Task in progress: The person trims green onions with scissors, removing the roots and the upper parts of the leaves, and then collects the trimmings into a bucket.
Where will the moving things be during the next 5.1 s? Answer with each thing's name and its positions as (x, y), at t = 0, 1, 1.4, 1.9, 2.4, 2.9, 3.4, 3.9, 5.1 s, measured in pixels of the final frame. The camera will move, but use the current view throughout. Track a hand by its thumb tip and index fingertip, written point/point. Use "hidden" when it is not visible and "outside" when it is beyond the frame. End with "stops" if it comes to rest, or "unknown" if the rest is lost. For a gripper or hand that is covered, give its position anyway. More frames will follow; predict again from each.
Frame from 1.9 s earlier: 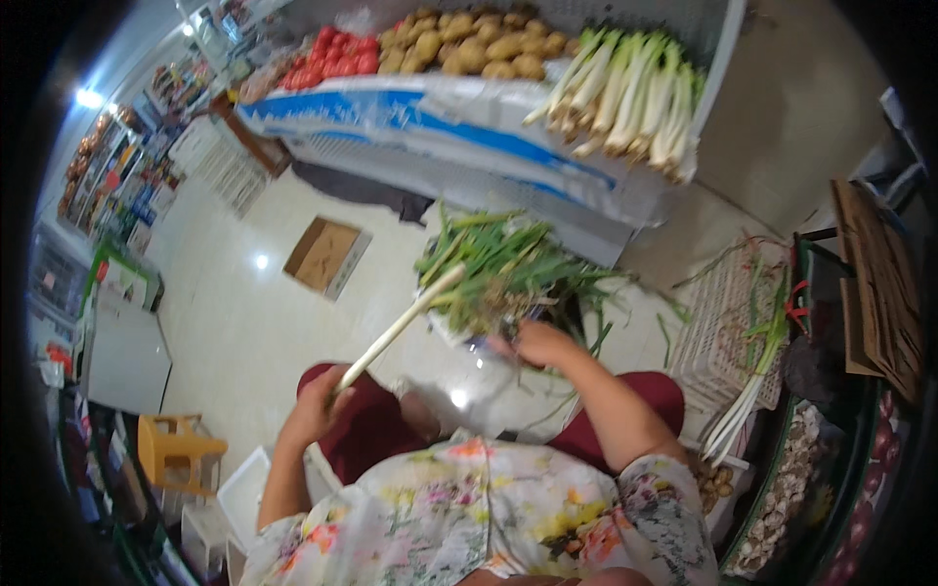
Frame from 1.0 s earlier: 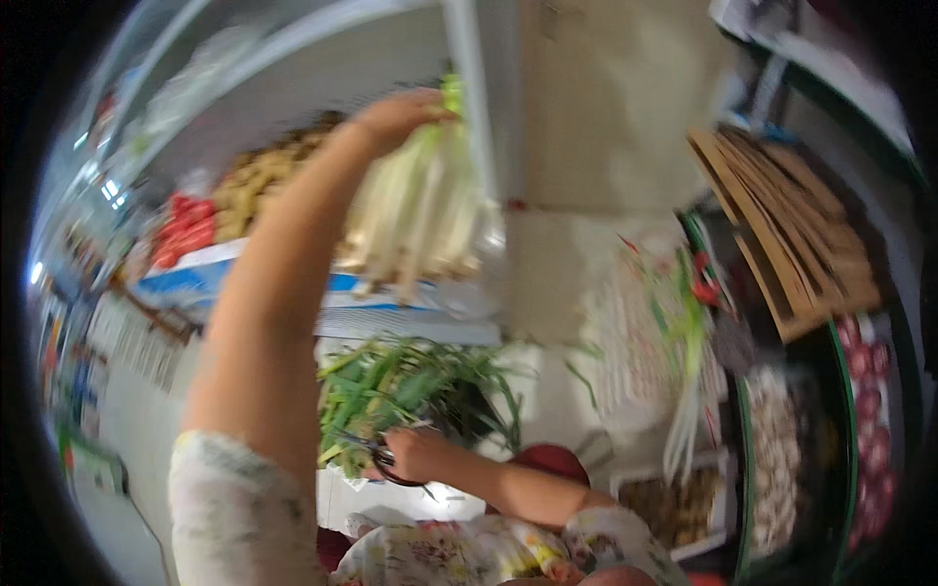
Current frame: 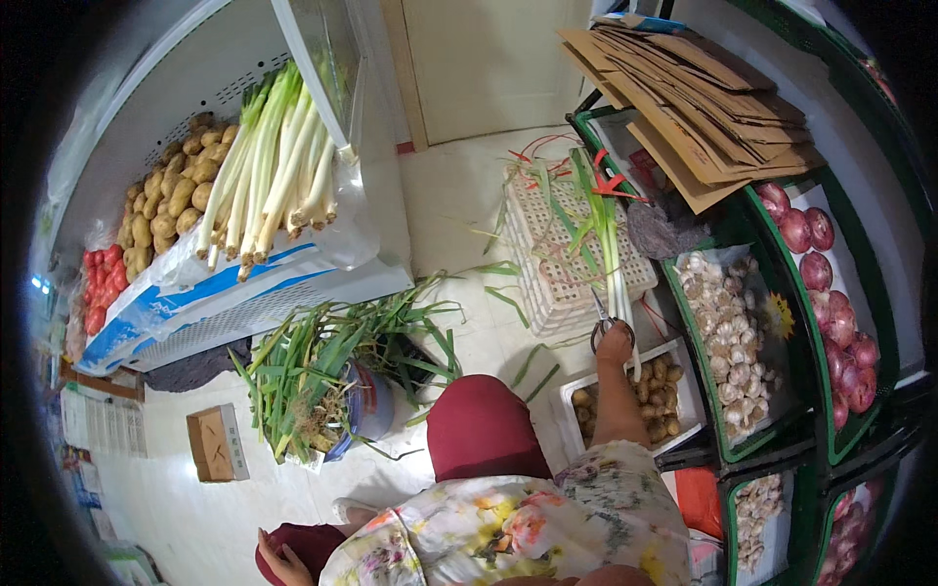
scissors with dark red handles: (605, 322) (288, 548) (273, 465) (284, 437) (298, 440) (291, 436) (296, 437) (290, 425) (291, 435)
long green onion with bent root end: (610, 256) (261, 488) (197, 509) (201, 493) (209, 499) (206, 502) (209, 501) (197, 490) (197, 491)
left hand: (284, 546)/(259, 531) (294, 419)/(300, 407) (204, 465)/(214, 457) (222, 455)/(230, 451) (238, 464)/(240, 460) (232, 465)/(237, 463) (239, 463)/(241, 461) (212, 467)/(218, 459) (219, 469)/(219, 463)
right hand: (607, 329)/(614, 328) (284, 565)/(300, 561) (265, 446)/(302, 498) (278, 414)/(304, 468) (286, 449)/(319, 457) (292, 462)/(308, 435) (292, 459)/(319, 440) (286, 429)/(312, 448) (287, 443)/(310, 455)

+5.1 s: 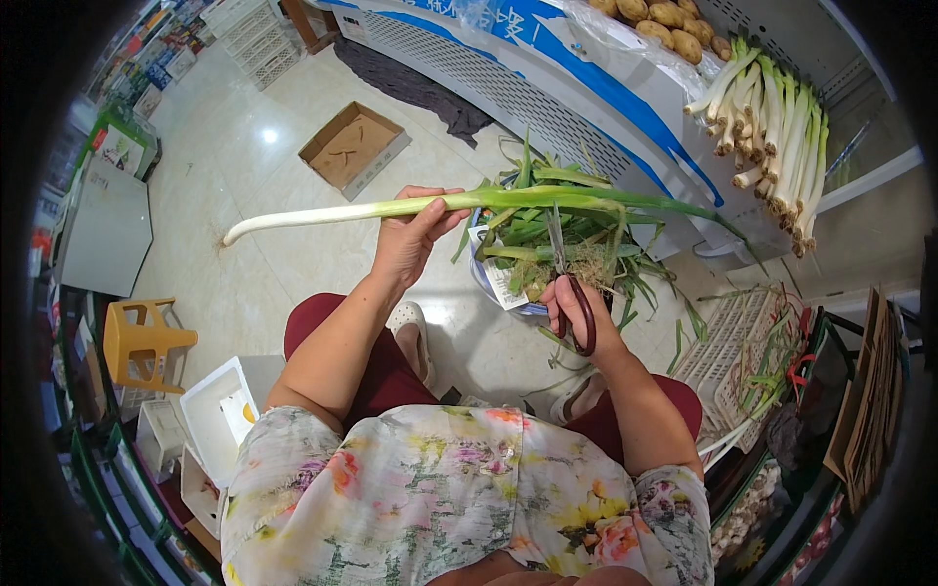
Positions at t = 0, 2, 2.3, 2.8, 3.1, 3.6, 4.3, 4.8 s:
scissors with dark red handles: (563, 274) (582, 249) (579, 251) (568, 261) (566, 257) (562, 263) (614, 265) (598, 287)
long green onion with bent root end: (432, 205) (417, 205) (410, 214) (399, 185) (405, 202) (394, 200) (292, 94) (421, 324)
left hand: (438, 200)/(440, 194) (394, 214)/(388, 202) (386, 218)/(381, 204) (356, 199)/(353, 190) (366, 211)/(361, 199) (362, 207)/(359, 197) (265, 182)/(261, 139) (390, 372)/(391, 340)
right hand: (560, 278)/(546, 302) (604, 239)/(556, 277) (574, 246)/(561, 282) (580, 259)/(548, 294) (579, 246)/(544, 290) (565, 257)/(547, 298) (593, 269)/(596, 276) (582, 307)/(621, 292)

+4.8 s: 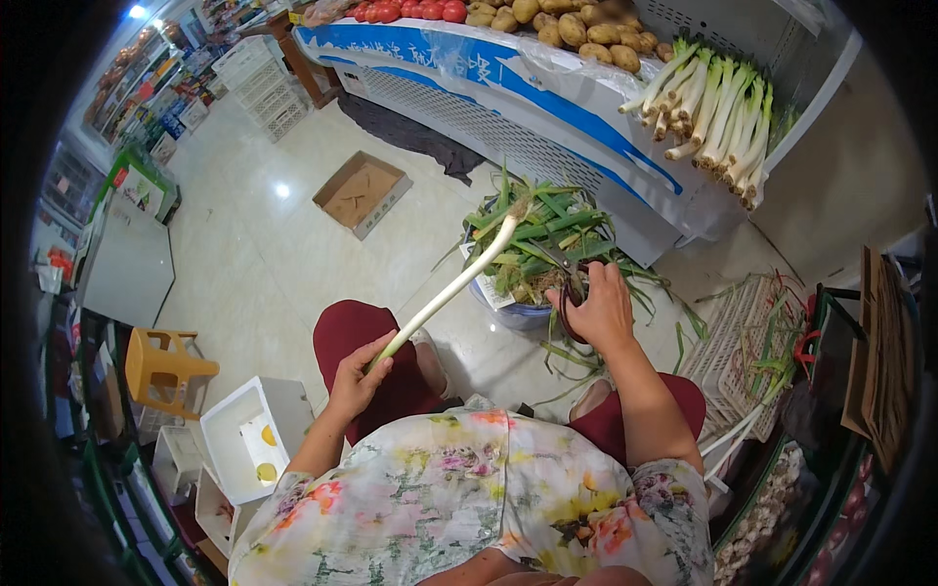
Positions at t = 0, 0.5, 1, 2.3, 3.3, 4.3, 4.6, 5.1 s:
scissors with dark red handles: (567, 274) (559, 283) (555, 281) (559, 279) (556, 287) (565, 284) (651, 292) (754, 420)
long green onion with bent root end: (418, 319) (411, 332) (410, 336) (412, 324) (426, 343) (419, 331) (447, 267) (696, 104)
left hand: (391, 362)/(392, 334) (390, 366)/(391, 338) (388, 366)/(393, 340) (391, 349)/(398, 323) (402, 363)/(417, 357) (392, 358)/(408, 355) (383, 281)/(397, 264) (748, 94)/(746, 93)
right hand: (555, 293)/(590, 276) (545, 304)/(577, 289) (542, 302)/(573, 291) (546, 294)/(571, 298) (540, 294)/(563, 288) (545, 287)/(568, 290) (660, 269)/(646, 279) (755, 420)/(738, 415)

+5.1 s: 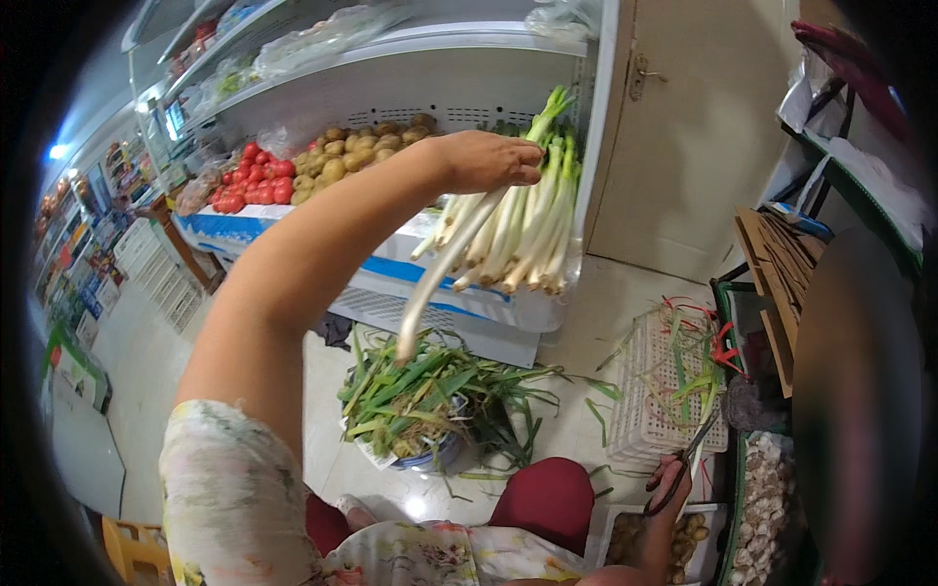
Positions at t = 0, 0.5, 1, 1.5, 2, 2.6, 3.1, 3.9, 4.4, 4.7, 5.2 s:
scissors with dark red handles: (686, 459) (697, 508) (700, 468) (700, 449) (476, 430) (395, 442) (413, 422) (404, 428) (405, 430) (406, 423) (432, 415)
long green onion with bent root end: (476, 220) (529, 216) (558, 239) (558, 239) hidden hidden hidden hidden hidden hidden hidden
green onion with slender white stalk: hidden (700, 440) (699, 443) (698, 449) (407, 459) (263, 415) (288, 424) (288, 425) (281, 424) (264, 422) (240, 402)
left hand: (520, 180)/(522, 178) (520, 178)/(564, 176) (522, 200)/(537, 182) (487, 229)/(509, 200) (493, 423)/(502, 378) (263, 418)/(260, 412) (285, 428)/(282, 425) (278, 428)/(279, 426) (267, 428)/(268, 427) (248, 426)/(246, 421) (238, 454)/(230, 433)
right hand: (686, 459)/(667, 463) (690, 497)/(692, 505) (693, 473)/(702, 478) (686, 454)/(696, 458) (424, 435)/(444, 440) (383, 448)/(389, 468) (418, 411)/(415, 450) (390, 429)/(410, 455) (401, 426)/(405, 458) (398, 422)/(415, 453) (412, 425)/(438, 422)

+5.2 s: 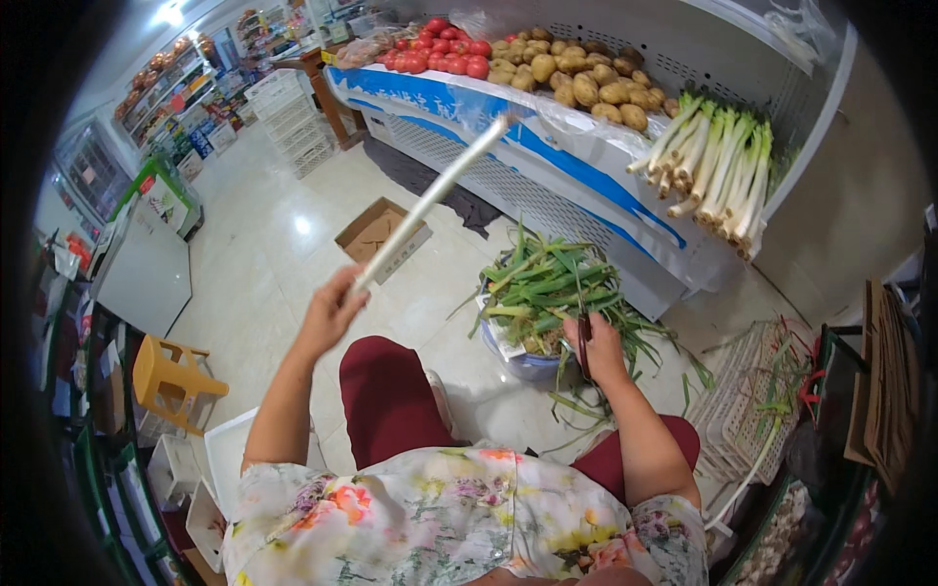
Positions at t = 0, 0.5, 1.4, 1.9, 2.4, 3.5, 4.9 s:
scissors with dark red handles: (583, 322) (586, 333) (576, 334) (582, 335) (576, 343) (575, 333) (576, 325)
green onion with slender white stalk: (393, 245) (432, 369) (437, 387) (436, 375) (437, 377) hidden (449, 398)
left hand: (366, 297)/(365, 274) (413, 394)/(418, 371) (420, 411)/(428, 390) (420, 396)/(427, 371) (421, 392)/(433, 381) unknown
right hand: (564, 324)/(584, 332) (568, 345)/(601, 329) (562, 348)/(590, 339) (567, 348)/(593, 348) (558, 355)/(594, 341) (559, 344)/(591, 339) (559, 341)/(595, 327)

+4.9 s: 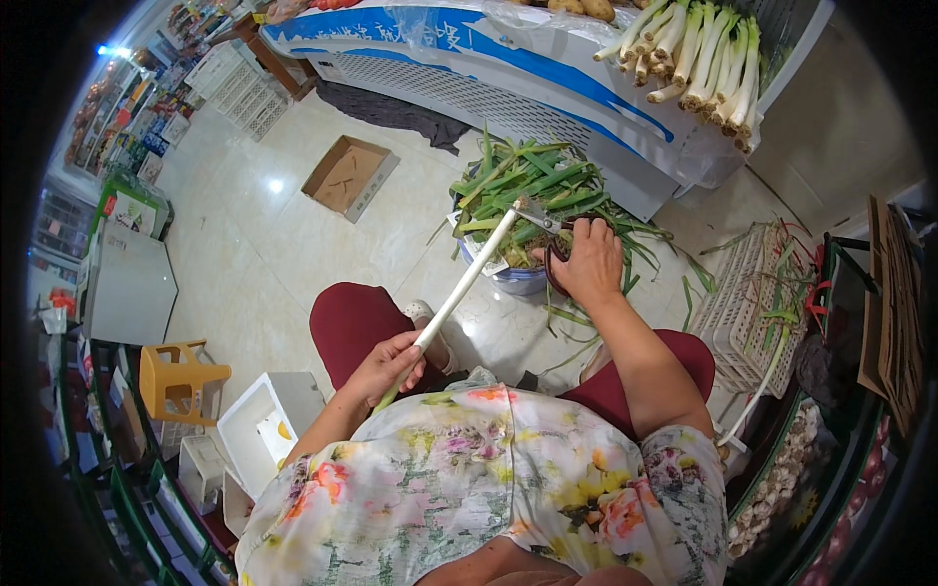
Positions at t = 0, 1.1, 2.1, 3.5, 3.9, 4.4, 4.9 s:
scissors with dark red handles: (558, 231) (554, 230) (742, 332) (789, 387) (659, 329) (502, 240) (526, 225)
green onion with slender white stalk: (431, 331) (431, 334) (658, 107) hidden hidden hidden hidden
green onion with short leaves: (768, 377) (768, 377) (768, 377) (762, 388) (558, 279) (347, 198) (381, 220)
left hand: (418, 347)/(431, 335) (415, 346)/(431, 350) (658, 46)/(673, 51) (667, 218)/(694, 198) (646, 265)/(666, 238) (421, 171)/(429, 160) (443, 195)/(449, 188)
right hand: (541, 251)/(580, 232) (538, 252)/(574, 232) (748, 329)/(733, 326) (777, 371)/(773, 377) (630, 287)/(627, 296) (506, 238)/(491, 275) (540, 217)/(514, 262)

